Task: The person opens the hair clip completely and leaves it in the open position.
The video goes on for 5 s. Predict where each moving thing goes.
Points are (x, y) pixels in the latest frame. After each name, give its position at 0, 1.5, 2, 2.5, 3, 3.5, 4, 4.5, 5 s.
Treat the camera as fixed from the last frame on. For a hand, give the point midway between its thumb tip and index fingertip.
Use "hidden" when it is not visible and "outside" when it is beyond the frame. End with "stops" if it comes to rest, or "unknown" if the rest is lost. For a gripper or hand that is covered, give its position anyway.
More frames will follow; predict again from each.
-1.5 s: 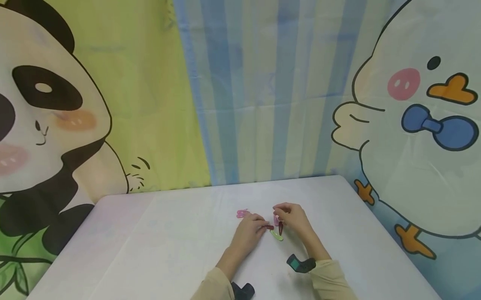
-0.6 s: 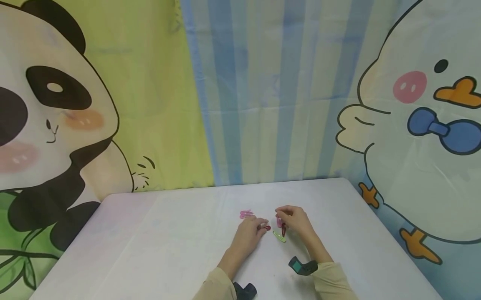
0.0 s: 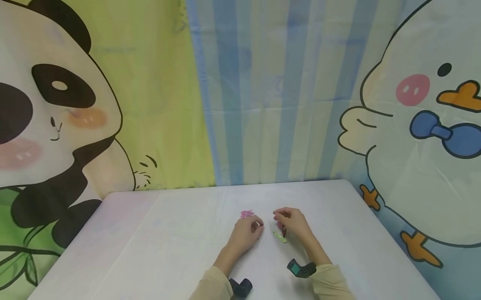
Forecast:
left hand: (261, 227) (248, 226) (245, 225) (246, 226) (248, 225) (248, 225) (249, 227) (248, 228) (243, 224)
right hand: (273, 216) (255, 226) stops

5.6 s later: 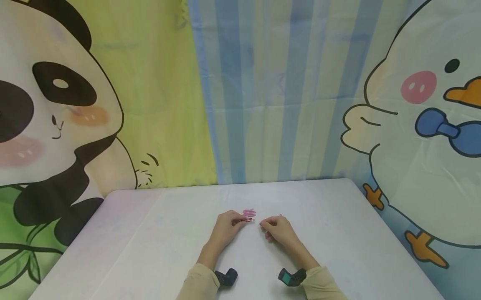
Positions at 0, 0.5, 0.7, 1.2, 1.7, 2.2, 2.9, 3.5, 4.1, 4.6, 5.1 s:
left hand: (244, 222) (244, 221) (244, 220) (244, 220) (244, 220) (244, 220) (243, 219) (241, 217) (243, 219) (259, 227) (284, 243)
right hand: (259, 226) (260, 226) (259, 225) (259, 225) (259, 225) (259, 225) (259, 225) (258, 225) (261, 220) (268, 215) (278, 208)

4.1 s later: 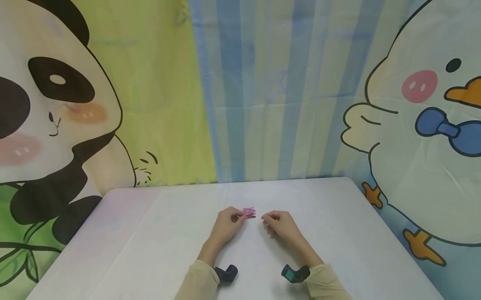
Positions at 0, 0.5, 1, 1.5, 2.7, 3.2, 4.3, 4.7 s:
light green hair clip: hidden (282, 232) (287, 235) (282, 238) hidden (267, 235) (264, 218) (263, 216)
left hand: (243, 217) (259, 225) (284, 241) (280, 243) (276, 237) (267, 224) (258, 216) (258, 217)
right hand: (261, 219) (268, 214) (278, 207) (278, 207) (276, 210) (273, 213) (265, 219) (266, 217)

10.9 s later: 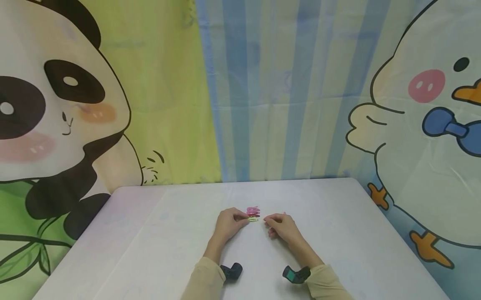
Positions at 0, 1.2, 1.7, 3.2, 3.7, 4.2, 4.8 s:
left hand: (246, 220) (247, 220) (247, 220) (241, 212) (240, 212) (266, 215) (286, 216)
right hand: (263, 221) (264, 220) (264, 220) (264, 218) (281, 208) (293, 208) (298, 207)

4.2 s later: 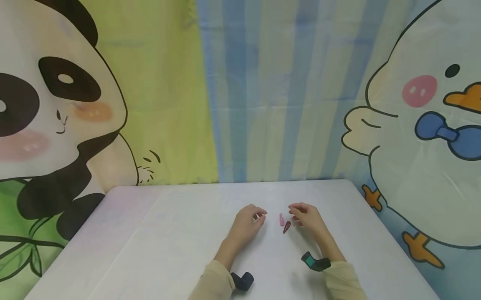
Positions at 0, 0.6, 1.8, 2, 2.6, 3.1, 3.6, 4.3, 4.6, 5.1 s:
pink hair clip: (282, 220) (282, 221) (275, 224) (271, 226) (260, 227) (257, 224) (248, 227) stops
left hand: (263, 216) (282, 217) (275, 227) (271, 227) (259, 229) (252, 224) (244, 226) stops
right hand: (289, 209) (294, 208) (281, 214) (275, 217) (258, 229) (259, 225) (251, 227) stops

